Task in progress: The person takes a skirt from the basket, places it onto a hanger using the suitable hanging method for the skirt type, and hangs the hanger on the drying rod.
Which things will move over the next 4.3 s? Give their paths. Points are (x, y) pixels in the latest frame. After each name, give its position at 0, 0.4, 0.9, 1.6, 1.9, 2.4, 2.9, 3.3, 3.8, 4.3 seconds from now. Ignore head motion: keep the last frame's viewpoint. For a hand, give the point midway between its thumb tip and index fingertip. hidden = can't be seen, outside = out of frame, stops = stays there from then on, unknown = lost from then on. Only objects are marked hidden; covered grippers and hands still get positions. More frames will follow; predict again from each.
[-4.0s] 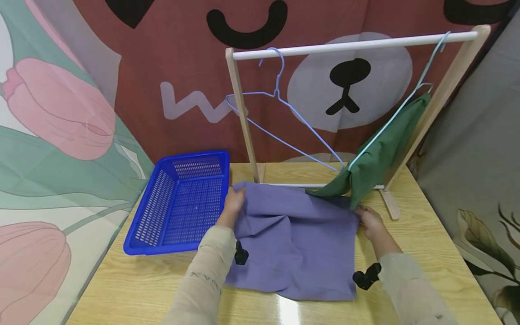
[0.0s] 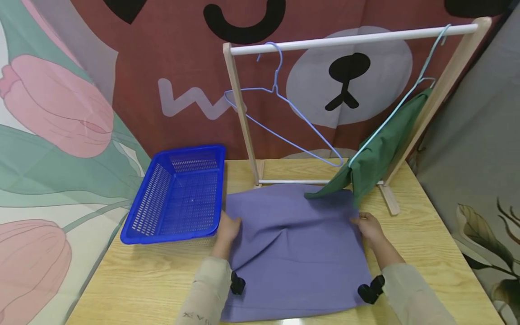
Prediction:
left hand: (231, 213) (236, 204) (233, 185) (233, 199) (252, 216) (261, 236) (268, 251) (291, 270) (311, 288) (328, 304)

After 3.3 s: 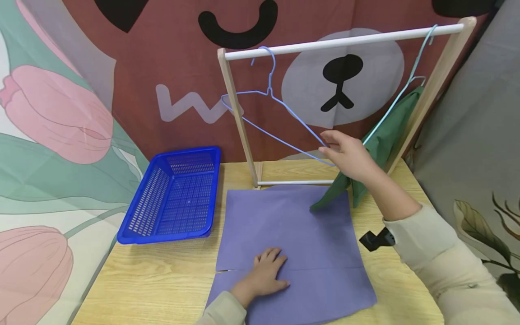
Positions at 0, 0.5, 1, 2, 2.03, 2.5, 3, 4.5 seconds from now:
purple skirt: (292, 251) (292, 251) (290, 253) (291, 250) (291, 250) (289, 245) (288, 242) (285, 229)
light blue wire hanger: (278, 119) (277, 120) (276, 121) (290, 114) (292, 114) (307, 122) (313, 142) (321, 180)
left hand: (290, 269) (311, 287) (327, 302) (322, 294) (322, 293) (318, 285) (314, 278) (309, 260)
right hand: (323, 142) (317, 138) (310, 147) (326, 144) (327, 144) (341, 160) (346, 187) (343, 223)

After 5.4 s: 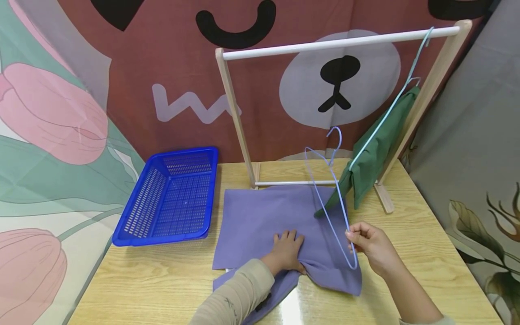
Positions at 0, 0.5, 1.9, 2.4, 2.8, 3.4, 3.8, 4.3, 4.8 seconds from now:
purple skirt: (283, 227) (283, 226) (282, 225) (282, 226) (281, 224) (275, 222) (264, 228) (257, 227) (254, 227)
light blue wire hanger: (332, 193) (344, 201) (363, 216) (362, 218) (361, 220) (358, 223) (357, 225) (355, 226) (350, 226)
left hand: (307, 255) (307, 253) (299, 245) (299, 245) (298, 242) (293, 237) (284, 230) (279, 225) (279, 220)
right hand: (349, 235) (356, 244) (373, 259) (372, 261) (371, 264) (365, 266) (363, 267) (360, 268) (356, 269)

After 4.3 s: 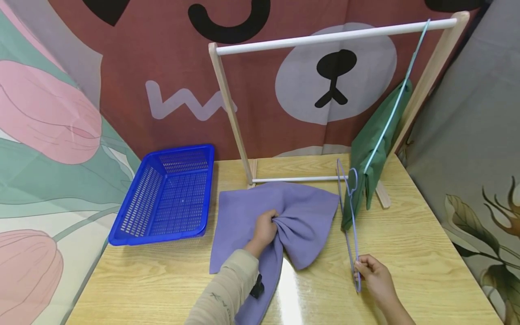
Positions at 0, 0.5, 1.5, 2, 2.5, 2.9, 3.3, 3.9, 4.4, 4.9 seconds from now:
purple skirt: (255, 224) (251, 224) (247, 224) (255, 226) (267, 225) (271, 227) (272, 227) (259, 225) (243, 227) (241, 227)
light blue wire hanger: (352, 222) (347, 223) (337, 224) (338, 224) (337, 223) (337, 222) (338, 223) (338, 223) (336, 224) (330, 224)
left hand: (277, 222) (277, 217) (276, 213) (287, 225) (311, 234) (318, 240) (314, 242) (293, 216) (275, 202) (269, 199)
right hand: (357, 264) (353, 265) (342, 267) (343, 266) (342, 267) (342, 266) (342, 266) (344, 267) (342, 266) (336, 265)

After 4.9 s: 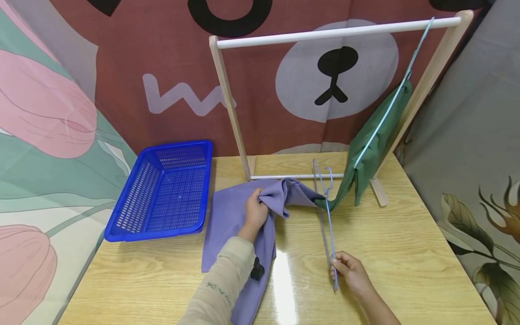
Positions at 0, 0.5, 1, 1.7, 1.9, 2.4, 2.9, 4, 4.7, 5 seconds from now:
purple skirt: (239, 224) (240, 225) (256, 224) (263, 227) (264, 227) (263, 227) (257, 225) stops
light blue wire hanger: (328, 222) (321, 224) (320, 224) (320, 224) (319, 224) (311, 224) (300, 228) (296, 231) stops
left hand: (267, 196) (270, 195) (290, 210) (301, 226) (304, 231) (306, 237) (297, 215) (291, 210) stops
right hand: (334, 263) (326, 264) (323, 262) (323, 262) (322, 262) (320, 265) (314, 271) (342, 239) (326, 229) (326, 227)

